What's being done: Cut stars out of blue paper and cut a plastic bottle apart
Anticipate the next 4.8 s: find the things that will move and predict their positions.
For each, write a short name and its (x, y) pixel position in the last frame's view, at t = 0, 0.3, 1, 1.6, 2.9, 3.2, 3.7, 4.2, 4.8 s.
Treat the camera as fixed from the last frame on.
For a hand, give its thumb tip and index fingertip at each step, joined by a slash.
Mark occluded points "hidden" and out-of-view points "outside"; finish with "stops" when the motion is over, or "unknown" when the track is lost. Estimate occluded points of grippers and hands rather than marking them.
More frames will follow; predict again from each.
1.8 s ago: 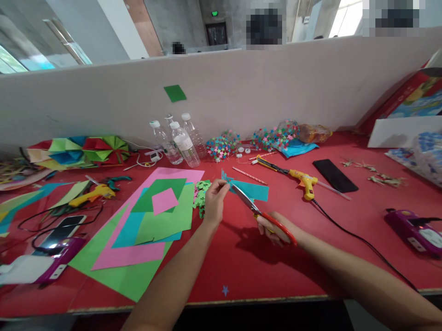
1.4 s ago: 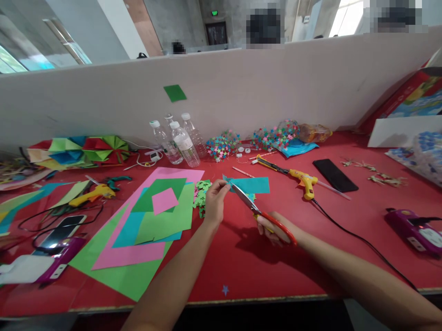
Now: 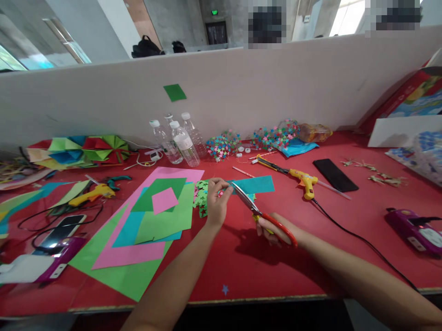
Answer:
red-handled scissors: (259, 213) (259, 213) (258, 214) (269, 199) (282, 192) (279, 191) (279, 192) (266, 202) (284, 188)
blue paper strip with star cutouts: (249, 185) (249, 183) (249, 180) (251, 189) (265, 209) (262, 208) (263, 213) (259, 217) (249, 195)
left hand: (231, 186)/(231, 190) (231, 187)/(231, 192) (232, 187)/(231, 193) (236, 190)/(234, 194) (249, 195)/(251, 200) (263, 214)/(262, 213) (260, 210)/(257, 216) (253, 209)/(249, 214) (240, 192)/(235, 205)
right hand: (257, 218)/(261, 235) (257, 217)/(261, 235) (253, 217)/(262, 234) (259, 207)/(268, 219) (269, 198)/(276, 208) (265, 201)/(273, 214) (266, 203)/(275, 217) (260, 217)/(271, 220) (271, 193)/(279, 203)

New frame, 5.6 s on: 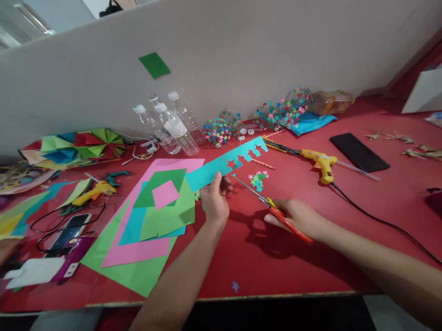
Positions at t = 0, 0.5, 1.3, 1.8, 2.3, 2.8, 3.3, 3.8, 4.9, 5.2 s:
blue paper strip with star cutouts: (227, 163) (232, 167) (232, 169) (232, 171) (234, 172) (236, 175) (237, 174) (235, 174) (235, 168) (235, 167)
left hand: (221, 172)/(224, 181) (233, 177)/(237, 187) (233, 179)/(238, 188) (230, 182)/(237, 191) (228, 182)/(231, 191) (232, 183)/(233, 193) (232, 183)/(234, 193) (233, 182)/(237, 193) (236, 185)/(248, 201) (236, 186)/(247, 201)
right hand: (262, 217)/(282, 218) (264, 217)/(285, 220) (262, 217)/(281, 223) (265, 218)/(283, 226) (265, 220)/(284, 225) (265, 216)/(280, 225) (263, 218)/(281, 225) (262, 217)/(279, 225) (263, 210)/(271, 229) (262, 210)/(272, 228)

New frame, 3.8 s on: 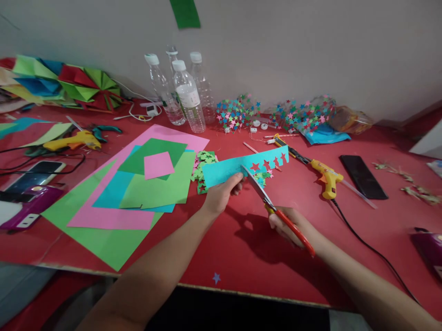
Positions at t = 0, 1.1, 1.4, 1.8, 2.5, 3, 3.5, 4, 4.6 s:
blue paper strip with star cutouts: (245, 165) (250, 158) (250, 158) (251, 158) (255, 158) (251, 163) (248, 170) (242, 166) (242, 166)
left hand: (241, 172)/(242, 185) (248, 177)/(252, 196) (247, 178)/(252, 196) (248, 177)/(251, 195) (230, 165)/(232, 184) (242, 168)/(241, 176) (239, 166)/(232, 175) (236, 166)/(233, 176) (236, 167)/(233, 176)
right hand: (264, 216)/(276, 228) (268, 210)/(267, 230) (267, 209)/(268, 230) (267, 208)/(271, 227) (266, 207)/(276, 225) (264, 210)/(272, 227) (264, 211)/(271, 231) (264, 217)/(273, 232) (265, 219)/(273, 232)

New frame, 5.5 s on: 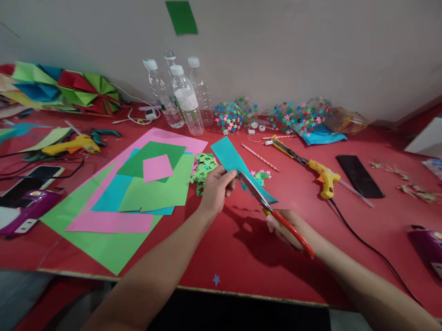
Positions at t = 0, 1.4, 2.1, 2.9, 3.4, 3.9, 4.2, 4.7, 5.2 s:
blue paper strip with star cutouts: (240, 168) (245, 170) (248, 170) (248, 169) (244, 169) (240, 159) (242, 158) (245, 162) (246, 162)
left hand: (236, 171)/(232, 180) (238, 172)/(234, 189) (244, 173)/(240, 191) (245, 173)/(240, 191) (237, 171)/(232, 183) (238, 169)/(238, 180) (234, 167)/(234, 175) (235, 170)/(235, 180) (235, 170)/(235, 180)

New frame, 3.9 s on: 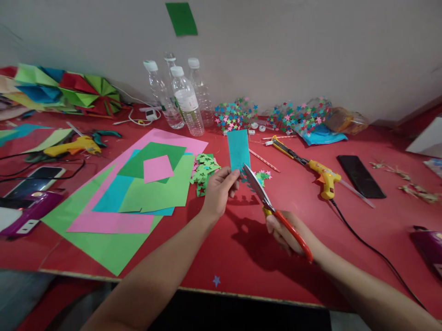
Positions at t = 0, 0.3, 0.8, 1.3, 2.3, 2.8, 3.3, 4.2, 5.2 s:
blue paper strip with star cutouts: (240, 160) (242, 159) (245, 163) (246, 163) (246, 162) (246, 164) (246, 163) (243, 163) (242, 171)

